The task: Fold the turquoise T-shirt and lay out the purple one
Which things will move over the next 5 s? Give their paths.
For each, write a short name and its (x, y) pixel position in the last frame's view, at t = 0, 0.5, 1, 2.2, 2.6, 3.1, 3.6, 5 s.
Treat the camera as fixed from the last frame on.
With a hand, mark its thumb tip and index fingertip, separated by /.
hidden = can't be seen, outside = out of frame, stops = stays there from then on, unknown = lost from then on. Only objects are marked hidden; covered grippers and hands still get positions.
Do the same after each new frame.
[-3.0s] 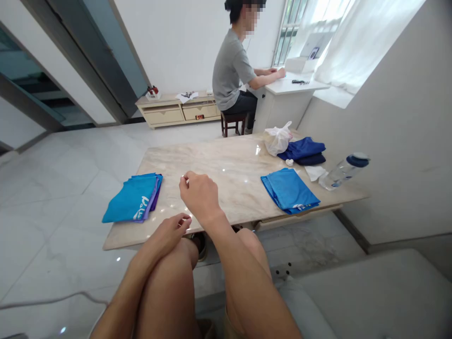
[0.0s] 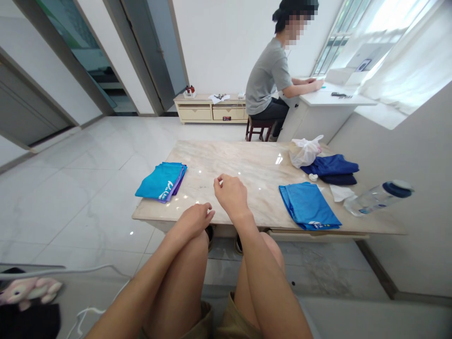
left hand: (213, 211)/(211, 213) (213, 212)/(211, 213) (213, 212)/(211, 213) (214, 213)/(213, 214) (214, 213)/(212, 215) (214, 213)/(213, 215) (214, 213)/(213, 215) (166, 186)/(153, 180)

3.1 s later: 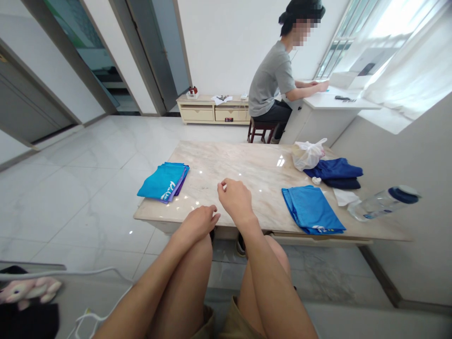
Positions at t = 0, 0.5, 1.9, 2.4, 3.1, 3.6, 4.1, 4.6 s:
turquoise T-shirt: (162, 181) (162, 181) (162, 179) (165, 177) (214, 177) (219, 172) (221, 179) (233, 190)
left hand: (217, 215)/(216, 217) (217, 215)/(216, 216) (168, 186)/(156, 180) (160, 184)/(158, 186) (217, 152)/(216, 164) (225, 168)/(220, 159) (208, 166)/(209, 167) (218, 171)/(219, 177)
right hand: (222, 184)/(222, 187) (222, 185)/(221, 187) (224, 186)/(226, 190) (215, 181)/(217, 187) (228, 175)/(223, 174) (231, 148)/(228, 160) (225, 168)/(233, 170) (263, 170)/(265, 171)

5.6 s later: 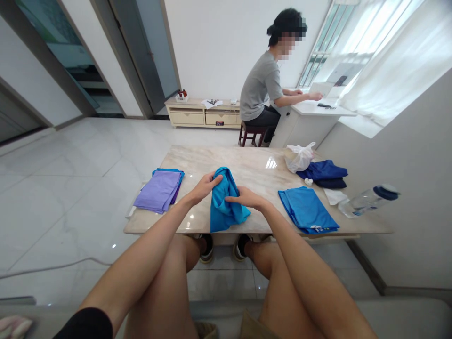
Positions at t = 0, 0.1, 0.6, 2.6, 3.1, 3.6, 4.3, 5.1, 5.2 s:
turquoise T-shirt: (226, 202) (222, 202) (237, 181) (245, 196) (240, 200) (231, 196) (223, 193) (234, 200) (234, 201)
left hand: (225, 175)/(226, 179) (224, 178)/(225, 181) (202, 173)/(206, 171) (202, 176)/(206, 177) (200, 174)/(202, 176) (190, 175)/(200, 188) (205, 202)/(204, 192) (220, 215)/(214, 209) (222, 213)/(218, 204)
right hand: (226, 198)/(228, 193) (234, 199)/(234, 198) (270, 179)/(264, 172) (291, 158)/(293, 150) (287, 171)/(282, 166) unknown

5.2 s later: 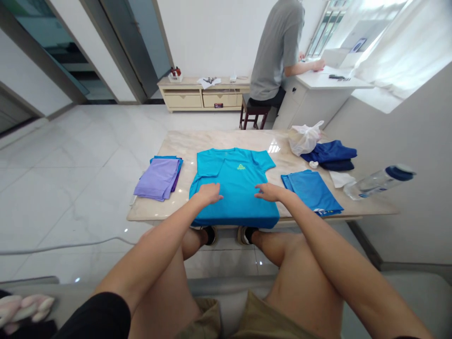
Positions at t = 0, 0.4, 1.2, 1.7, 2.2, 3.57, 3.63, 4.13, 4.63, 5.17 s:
turquoise T-shirt: (234, 186) (232, 186) (234, 195) (231, 198) (230, 200) (225, 199) stops
left hand: (222, 199)/(218, 190) (216, 204)/(215, 185) (225, 193)/(222, 186) (223, 202)/(221, 189) (217, 199)/(211, 186) (209, 207)/(197, 181) (209, 207)/(197, 181) (213, 207)/(206, 185) (211, 210)/(211, 185) (211, 214)/(212, 188)
right hand: (253, 197)/(252, 187) (247, 193)/(251, 183) (249, 191)/(251, 183) (245, 200)/(245, 193) (244, 202)/(244, 196) (265, 184)/(270, 178) (270, 182)/(272, 178) (273, 186)/(287, 181) (277, 192)/(281, 191) (271, 188)/(275, 184)

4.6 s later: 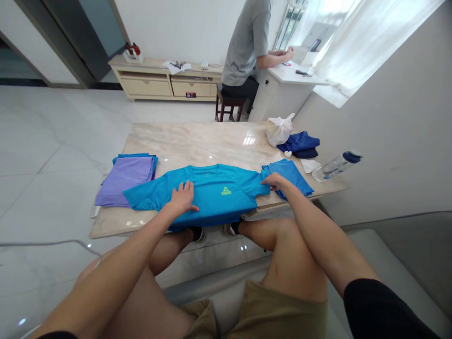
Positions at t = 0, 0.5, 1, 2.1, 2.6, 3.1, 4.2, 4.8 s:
turquoise T-shirt: (210, 196) (211, 195) (211, 195) (208, 196) (206, 196) (213, 186) stops
left hand: (197, 210)/(194, 183) (198, 213)/(195, 185) (197, 213)/(195, 185) (197, 210)/(188, 183) (190, 194)/(185, 182) (196, 173)/(193, 163) (195, 209)/(191, 196) (183, 202)/(176, 202)

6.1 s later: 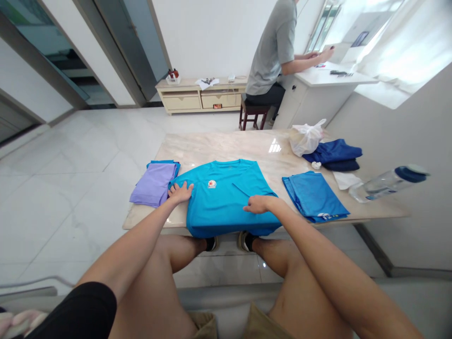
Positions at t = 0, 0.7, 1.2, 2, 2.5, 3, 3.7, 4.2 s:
left hand: (192, 183)/(184, 183) (209, 188)/(202, 179) (215, 199)/(212, 190) (175, 182)/(171, 172) (213, 201)/(216, 191) (213, 209)/(218, 197) (230, 197)/(228, 186) (212, 194)/(208, 183)
right hand: (243, 209)/(249, 209) (242, 207)/(246, 206) (243, 207)/(245, 204) (244, 206)/(245, 203) (244, 206)/(245, 203) (244, 205)/(245, 202) (244, 205)/(244, 202) (247, 199)/(244, 197)

